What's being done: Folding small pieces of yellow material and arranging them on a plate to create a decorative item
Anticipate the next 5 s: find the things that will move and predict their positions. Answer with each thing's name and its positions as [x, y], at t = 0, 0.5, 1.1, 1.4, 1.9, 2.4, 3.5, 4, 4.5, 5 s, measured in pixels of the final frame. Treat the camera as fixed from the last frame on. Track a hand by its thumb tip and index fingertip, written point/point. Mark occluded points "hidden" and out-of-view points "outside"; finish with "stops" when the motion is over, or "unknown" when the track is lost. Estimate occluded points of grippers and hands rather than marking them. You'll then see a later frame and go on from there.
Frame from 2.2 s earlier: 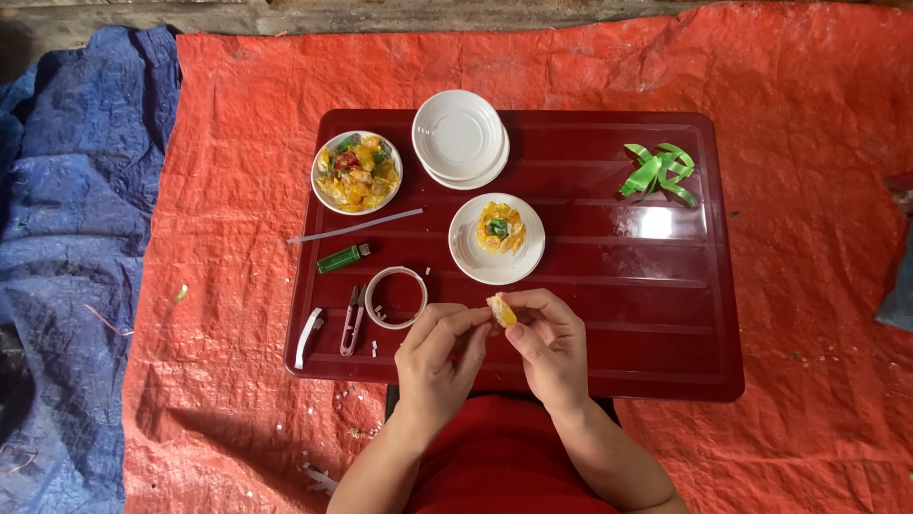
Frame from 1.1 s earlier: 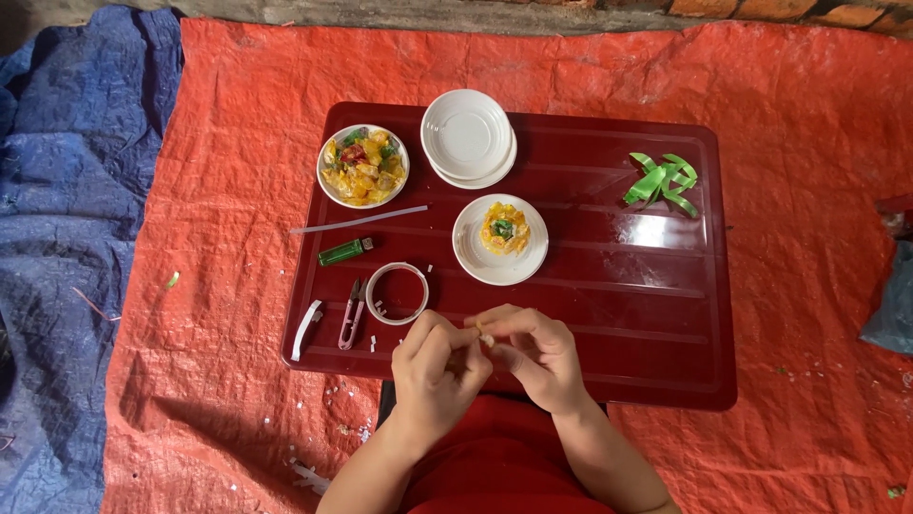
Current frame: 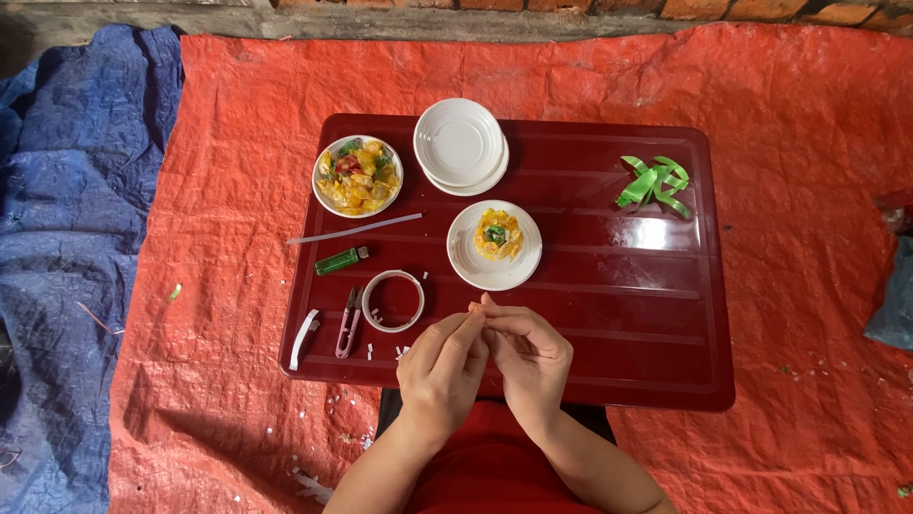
yellow translucent wrapper piece: hidden hidden hidden [483, 323] [478, 307] [467, 297] [467, 309] [475, 313] [483, 316] [484, 326]
right hand: [482, 336]/[482, 325] [490, 315]/[488, 313] [473, 323]/[473, 320] [488, 323]/[487, 326] [487, 320]/[481, 318] [480, 319]/[482, 315] [486, 346]/[493, 344] [484, 341]/[498, 346] [494, 355]/[497, 332] [494, 327]/[504, 336]

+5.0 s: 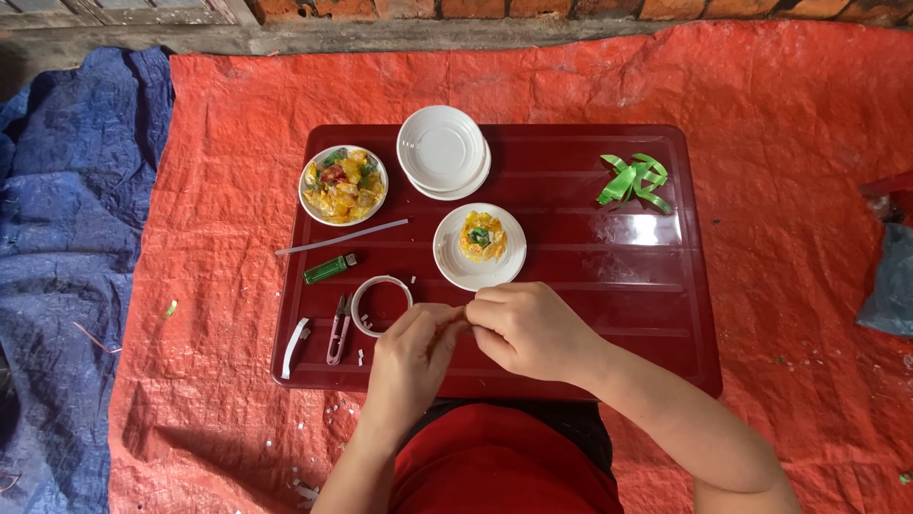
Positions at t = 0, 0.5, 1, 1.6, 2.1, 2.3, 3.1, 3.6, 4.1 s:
yellow translucent wrapper piece: [471, 325] [472, 335] [459, 335] [479, 325] [481, 335] [472, 320] [461, 315] [473, 293] [484, 335]
left hand: [458, 328]/[458, 313] [466, 337]/[462, 332] [409, 335]/[411, 329] [444, 346]/[440, 340] [434, 324]/[439, 321] [424, 311]/[438, 311] [432, 306]/[443, 303] [455, 312]/[459, 305] [463, 338]/[467, 347]
right hand: [482, 325]/[491, 333] [480, 351]/[494, 358] [484, 354]/[511, 368] [494, 348]/[509, 352] [518, 332]/[500, 365] [510, 300]/[488, 348] [473, 326]/[470, 310] [488, 291]/[480, 282] [510, 327]/[501, 314]

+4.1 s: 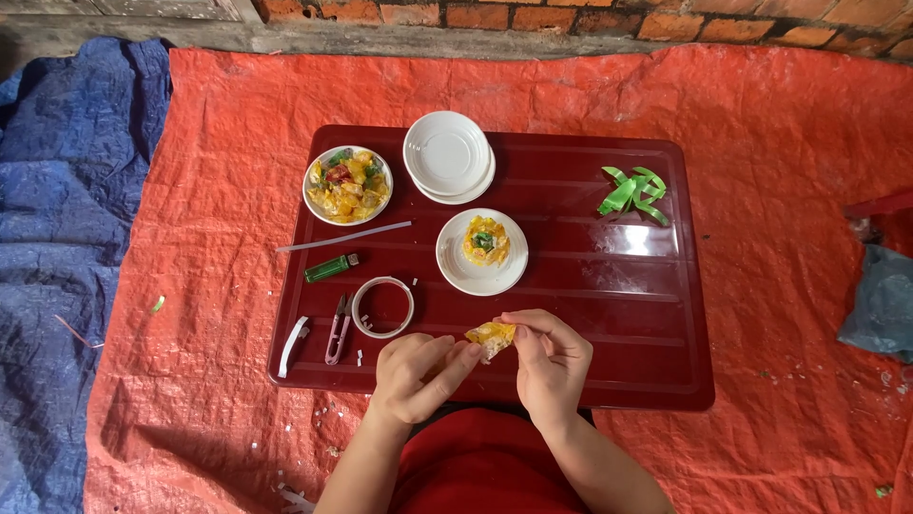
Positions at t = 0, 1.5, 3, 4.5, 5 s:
yellow translucent wrapper piece: [491, 338] [495, 312] [479, 297] [493, 291] [490, 293]
left hand: [470, 341]/[475, 350] [483, 329]/[482, 306] [471, 301]/[470, 292] [454, 295]/[458, 269] [463, 301]/[467, 292]
right hand: [516, 332]/[508, 318] [515, 313]/[511, 311] [483, 306]/[482, 289] [506, 290]/[500, 283] [475, 307]/[479, 294]

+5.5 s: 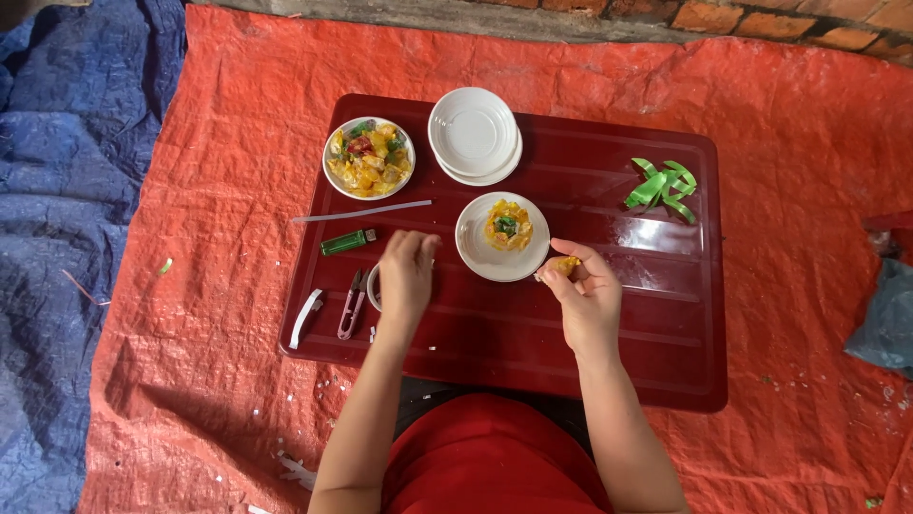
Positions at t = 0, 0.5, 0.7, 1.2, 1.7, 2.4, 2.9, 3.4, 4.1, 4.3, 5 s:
yellow translucent wrapper piece: [562, 266] [558, 269] [553, 273] [535, 282] [524, 283] [522, 285] [530, 291] [536, 281] [512, 293] stops
left hand: [435, 234]/[433, 247] [414, 231]/[401, 225] [422, 230]/[415, 219] [538, 279]/[540, 272] [531, 290]/[530, 291] [516, 285]/[524, 275] [413, 280]/[417, 269] [406, 268]/[408, 259] [513, 296]/[512, 288] [508, 295]/[505, 292] [396, 263]/[400, 258]
right hand: [543, 272]/[555, 244] [553, 273]/[565, 237] [553, 276]/[551, 255] [540, 282]/[537, 275] [529, 287]/[527, 281] [523, 293]/[527, 286] [534, 289]/[536, 284] [533, 292]/[535, 271] [509, 301]/[504, 294] [508, 301]/[503, 294] [513, 300]/[508, 281]

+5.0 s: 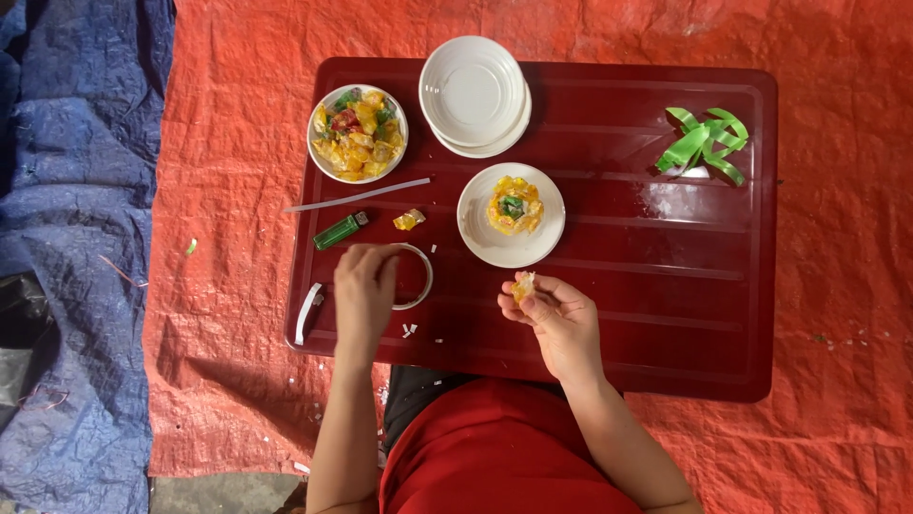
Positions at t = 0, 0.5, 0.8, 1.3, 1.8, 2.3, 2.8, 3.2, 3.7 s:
yellow translucent wrapper piece: [522, 288] [518, 283] [521, 286] [521, 286] [517, 293] [514, 304] [514, 311] [510, 316] [505, 313]
left hand: [395, 255]/[398, 249] [426, 260]/[424, 260] [428, 261]/[422, 259] [425, 267]/[425, 267] [515, 307]/[511, 302] [513, 308]/[505, 308] [510, 309]/[498, 309] [503, 316]/[501, 315] [505, 313]/[499, 317]
right hand: [525, 298]/[520, 273] [518, 295]/[517, 270] [527, 294]/[520, 272] [540, 292]/[522, 270] [518, 312]/[517, 292] [510, 320]/[511, 302] [508, 325]/[507, 310] [511, 318]/[507, 310] [503, 318]/[499, 311]

